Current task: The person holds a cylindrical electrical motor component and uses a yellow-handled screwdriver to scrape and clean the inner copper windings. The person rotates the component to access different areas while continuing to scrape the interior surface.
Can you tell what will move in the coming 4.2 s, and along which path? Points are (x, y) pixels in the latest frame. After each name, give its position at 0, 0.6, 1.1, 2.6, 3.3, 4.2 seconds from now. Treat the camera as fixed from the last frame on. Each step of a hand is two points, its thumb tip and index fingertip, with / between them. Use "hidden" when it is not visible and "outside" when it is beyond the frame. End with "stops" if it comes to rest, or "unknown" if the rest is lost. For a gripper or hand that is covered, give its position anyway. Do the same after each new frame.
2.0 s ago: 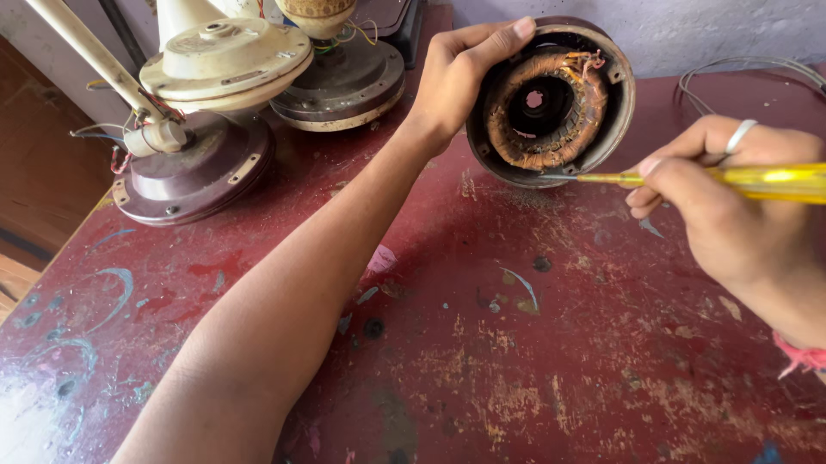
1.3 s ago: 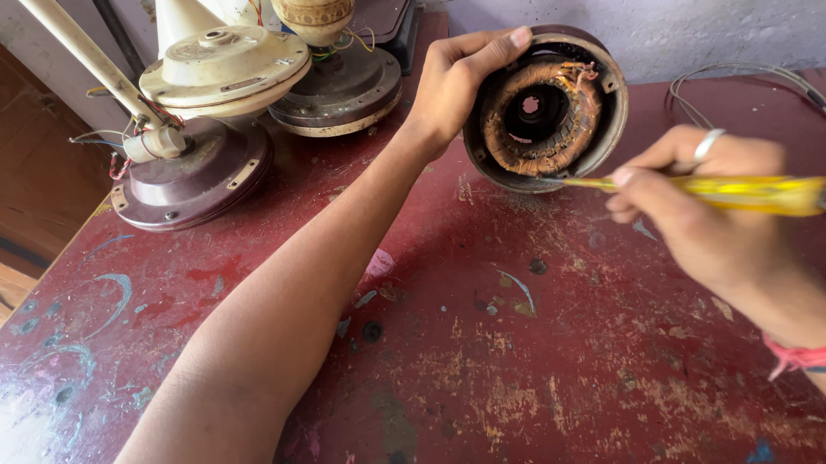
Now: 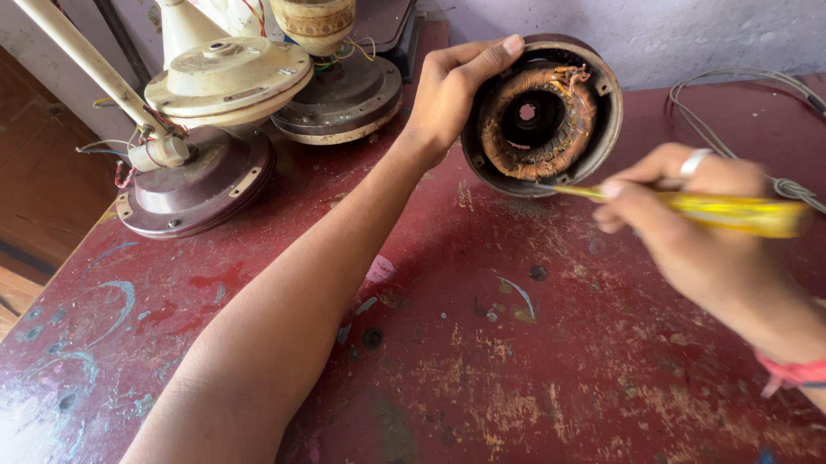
yellow-handled screwdriver: (678, 206) (695, 196) (649, 195) (675, 188) (678, 191) (621, 222)
right hand: (617, 187)/(613, 194) (618, 177)/(611, 188) (606, 182)/(601, 189) (634, 173)/(626, 188) (628, 177)/(616, 194) (578, 215)/(571, 205)

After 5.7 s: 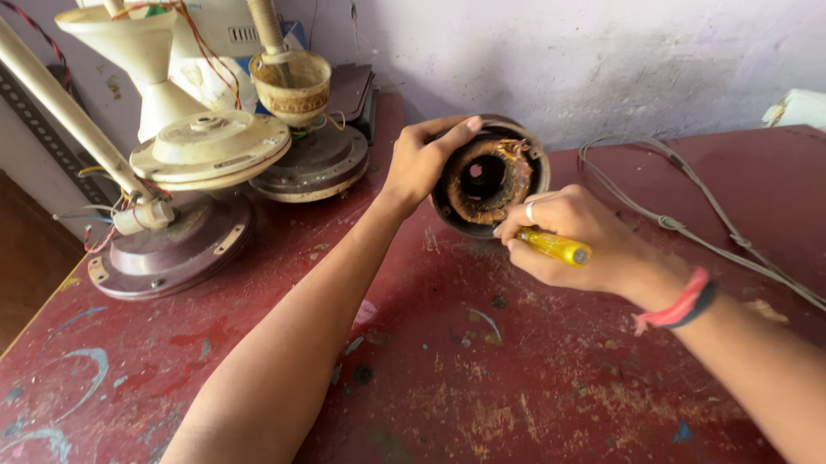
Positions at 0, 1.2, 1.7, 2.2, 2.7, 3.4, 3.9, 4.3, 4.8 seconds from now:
yellow-handled screwdriver: (539, 241) (579, 225) (580, 234) (584, 236) (579, 244) (597, 236) (581, 245) (586, 244) (548, 257)
right hand: (519, 247)/(511, 243) (532, 232)/(535, 220) (540, 243)/(537, 228) (539, 238)/(536, 226) (536, 248)/(532, 235) (544, 232)/(543, 226) (541, 247)/(538, 237) (530, 240)/(531, 232) (515, 258)/(506, 241)

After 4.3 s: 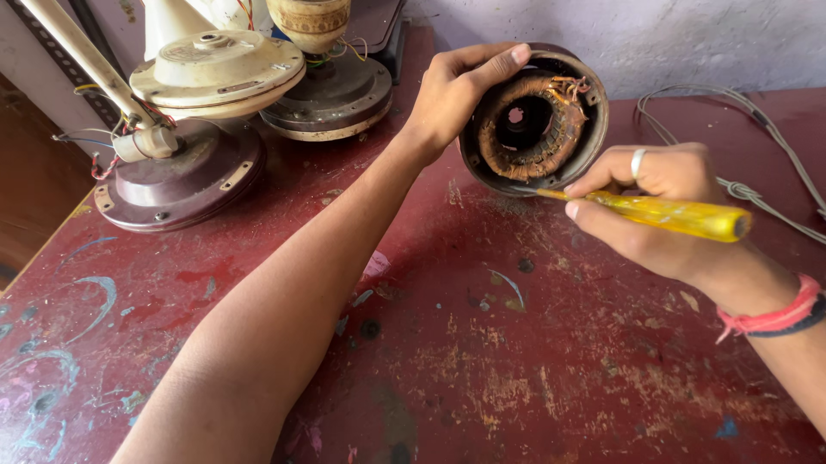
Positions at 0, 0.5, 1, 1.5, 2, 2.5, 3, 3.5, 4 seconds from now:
cylindrical motor housing with copper windings: (533, 120) (517, 121) (517, 120) (519, 119) (520, 121) (516, 123) (499, 123) (502, 126) (513, 125)
yellow-handled screwdriver: (632, 209) (586, 221) (602, 216) (601, 222) (594, 213) (601, 217) (589, 214) (592, 216) (618, 206)
left hand: (518, 56)/(519, 54) (499, 56)/(507, 58) (497, 54)/(506, 58) (501, 54)/(510, 60) (502, 53)/(510, 56) (498, 56)/(505, 62) (483, 53)/(483, 41) (493, 64)/(489, 57) (507, 63)/(499, 55)
right hand: (567, 201)/(569, 191) (547, 219)/(540, 199) (549, 208)/(546, 195) (550, 207)/(549, 197) (547, 207)/(543, 196) (549, 210)/(547, 205) (541, 211)/(539, 201) (545, 224)/(552, 211) (561, 200)/(556, 200)

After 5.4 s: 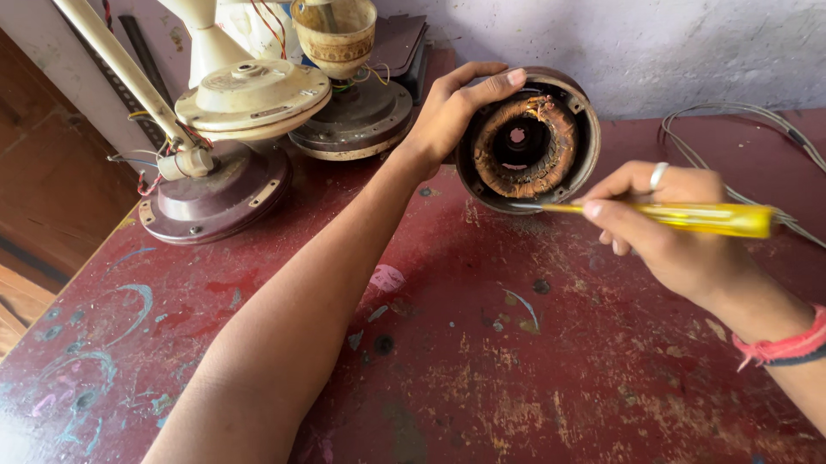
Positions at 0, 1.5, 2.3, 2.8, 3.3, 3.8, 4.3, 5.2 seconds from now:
yellow-handled screwdriver: (648, 214) (641, 234) (609, 234) (617, 226) (638, 230) (659, 209) (660, 196) (663, 186)
left hand: (516, 77)/(511, 73) (517, 77)/(512, 73) (511, 77)/(510, 75) (510, 79)/(508, 74) (511, 77)/(510, 73) (510, 80)/(510, 75) (496, 76)/(501, 77) (503, 75)/(506, 76)
right hand: (589, 208)/(583, 212) (574, 222)/(571, 219) (563, 231)/(560, 225) (570, 228)/(564, 219) (578, 226)/(576, 224) (603, 211)/(599, 214) (623, 209)/(612, 204) (630, 189)/(615, 192)

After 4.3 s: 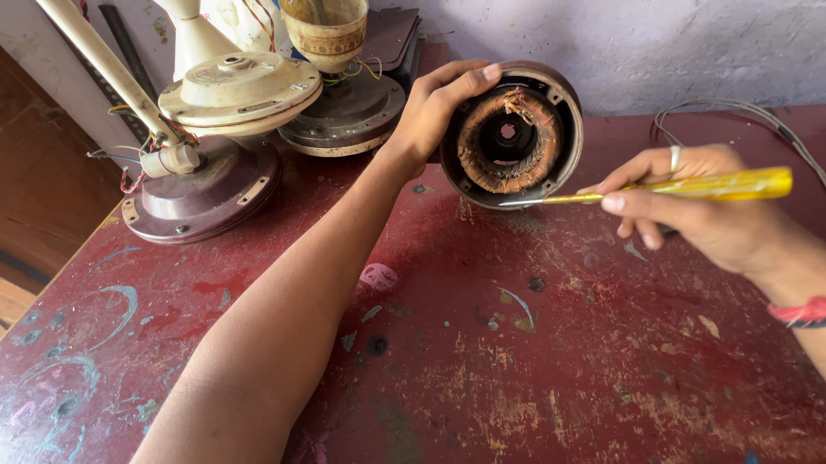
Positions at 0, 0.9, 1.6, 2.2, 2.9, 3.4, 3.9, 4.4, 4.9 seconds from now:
yellow-handled screwdriver: (652, 192) (654, 182) (649, 184) (646, 194) (624, 203) (654, 195) (606, 223) (614, 225) (595, 223)
right hand: (616, 205)/(605, 200) (623, 186)/(608, 189) (608, 190)/(595, 190) (626, 197)/(604, 201) (593, 206)/(581, 200) (604, 211)/(594, 207) (561, 231)/(554, 220) (562, 220)/(561, 211) (547, 220)/(545, 210)

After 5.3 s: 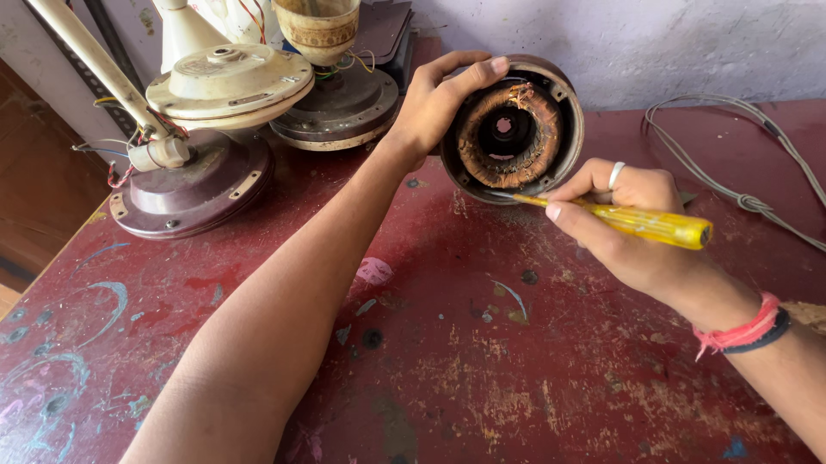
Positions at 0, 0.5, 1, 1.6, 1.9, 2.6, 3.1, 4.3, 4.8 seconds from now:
cylindrical motor housing with copper windings: (511, 130) (510, 129) (505, 129) (507, 129) (507, 129) (517, 131) (519, 138) (497, 151) (531, 148)
yellow-handled screwdriver: (601, 215) (604, 224) (574, 227) (579, 228) (559, 234) (623, 212) (695, 204) (561, 190) (599, 206)
left hand: (497, 66)/(492, 61) (495, 64)/(492, 64) (486, 64)/(487, 67) (490, 64)/(491, 68) (493, 63)/(493, 67) (505, 65)/(496, 60) (505, 76)/(492, 68) (482, 73)/(486, 109) (470, 83)/(477, 118)
right hand: (558, 208)/(559, 210) (544, 212)/(541, 211) (537, 223)/(535, 218) (530, 213)/(533, 215) (522, 220)/(525, 214) (565, 196)/(567, 203) (767, 149)/(750, 160) (533, 216)/(569, 121) (560, 200)/(602, 111)

